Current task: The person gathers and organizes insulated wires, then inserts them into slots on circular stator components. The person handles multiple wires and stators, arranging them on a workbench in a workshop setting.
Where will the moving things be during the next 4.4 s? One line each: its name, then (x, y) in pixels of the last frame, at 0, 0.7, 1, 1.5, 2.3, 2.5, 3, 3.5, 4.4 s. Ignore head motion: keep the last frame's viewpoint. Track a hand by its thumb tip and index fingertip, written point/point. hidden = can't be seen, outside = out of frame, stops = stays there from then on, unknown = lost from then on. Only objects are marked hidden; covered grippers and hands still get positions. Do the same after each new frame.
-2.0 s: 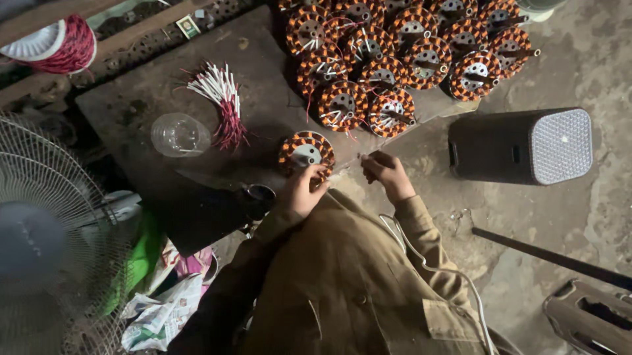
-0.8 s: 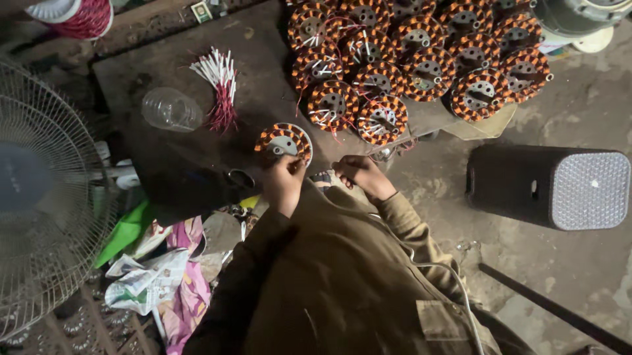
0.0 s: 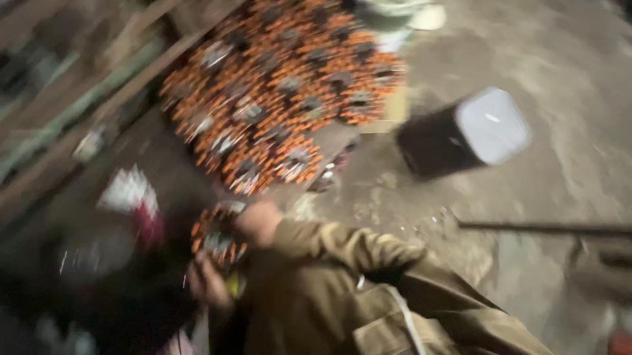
left hand: (200, 250)/(205, 248) (216, 219)/(215, 209) (218, 216)/(215, 203) (236, 232)/(227, 222) (221, 237)/(221, 225) (214, 244)/(214, 232) (168, 229)/(165, 222) (132, 183)/(118, 187) (93, 237)/(43, 206)
right hand: (249, 235)/(251, 230) (239, 228)/(240, 218) (238, 230)/(239, 218) (273, 205)/(272, 205) (258, 233)/(263, 228) (255, 240)/(262, 229) (263, 240)/(269, 233) (268, 239)/(272, 233) (112, 243)/(116, 235)

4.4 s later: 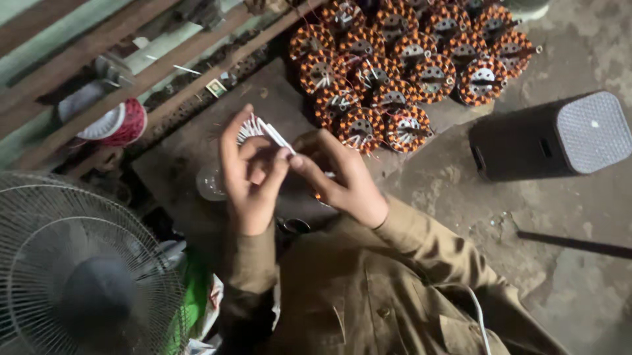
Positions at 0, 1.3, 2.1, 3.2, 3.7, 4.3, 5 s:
red wire with white sleeve: (275, 136) hidden hidden hidden (511, 284) (413, 230) (354, 201)
red wire with white sleeve: (282, 141) (247, 186) (263, 200) stops
left hand: (281, 156)/(247, 120) outside (256, 330)/(246, 325) outside (524, 298)/(525, 291) (406, 238)/(403, 232) (349, 204)/(346, 202)
right hand: (303, 163)/(303, 157) (269, 191)/(263, 182) (318, 226)/(309, 210) outside (512, 286)/(499, 283) (422, 236)/(418, 237) (362, 196)/(359, 196)

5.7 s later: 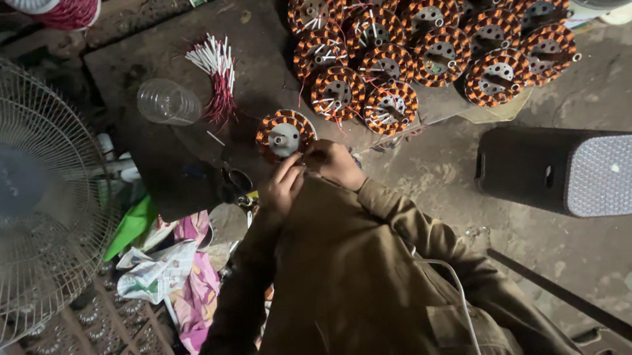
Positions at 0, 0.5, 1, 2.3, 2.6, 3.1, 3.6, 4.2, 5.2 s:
red wire with white sleeve: (305, 161) (301, 156) (321, 155) (441, 203) (450, 235) (362, 193) (304, 166) (297, 168) (302, 160)
left hand: (303, 174)/(303, 168) (302, 163)/(297, 158) (294, 159)/(284, 148) (356, 148)/(354, 138) (337, 106)/(333, 94) (299, 151)/(307, 138) (294, 163)/(295, 156) (291, 166)/(291, 160) (298, 161)/(294, 155)
right hand: (306, 162)/(306, 158) (304, 163)/(301, 155) (325, 156)/(323, 151) (378, 200)/(405, 159) (388, 170)/(411, 173) (341, 151)/(342, 143) (312, 166)/(313, 163) (304, 168)/(304, 168) (301, 163)/(300, 155)

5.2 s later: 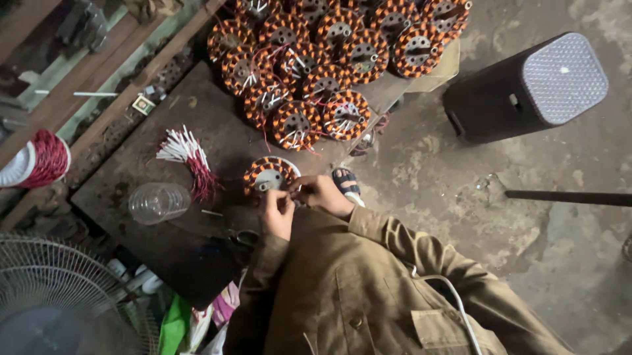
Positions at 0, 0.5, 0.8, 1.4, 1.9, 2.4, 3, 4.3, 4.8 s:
right hand: (294, 197)/(290, 192) (292, 194)/(291, 191) (292, 192)/(292, 192) (294, 196)/(290, 190) (300, 183)/(299, 181) (295, 200)/(294, 193) (296, 199)/(293, 192) (293, 197)/(287, 196) (294, 195)/(288, 196)

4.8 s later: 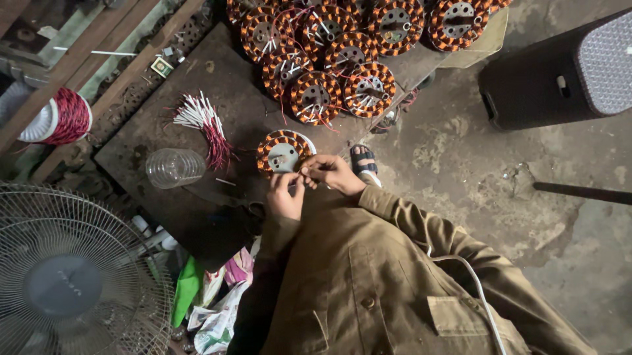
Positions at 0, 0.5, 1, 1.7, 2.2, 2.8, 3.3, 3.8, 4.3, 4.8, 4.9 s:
left hand: (301, 179)/(297, 175) (293, 167)/(292, 163) (304, 178)/(300, 175) (299, 170)/(295, 166) (301, 175)/(299, 172) (294, 170)/(292, 166) (305, 185)/(302, 180) (303, 183)/(299, 179) (301, 180)/(297, 176) (296, 175)/(292, 173) (296, 178)/(291, 175)

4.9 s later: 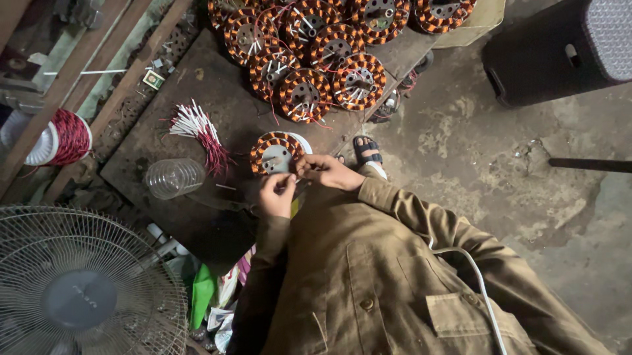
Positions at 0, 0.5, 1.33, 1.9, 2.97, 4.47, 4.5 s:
red wire with white sleeve: (298, 176) (301, 176) (310, 168) (316, 161) stops
red wire with white sleeve: (226, 186) (226, 186) (225, 188) (224, 190) (223, 206) outside outside
left hand: (294, 177)/(289, 175) (300, 181)/(294, 178) (298, 172)/(297, 169) (203, 187)/(205, 181) (239, 211)/(235, 209) unknown
right hand: (303, 176)/(298, 174) (301, 174)/(298, 174) (309, 175)/(299, 168) (365, 146)/(360, 134) (339, 198)/(334, 186) outside outside

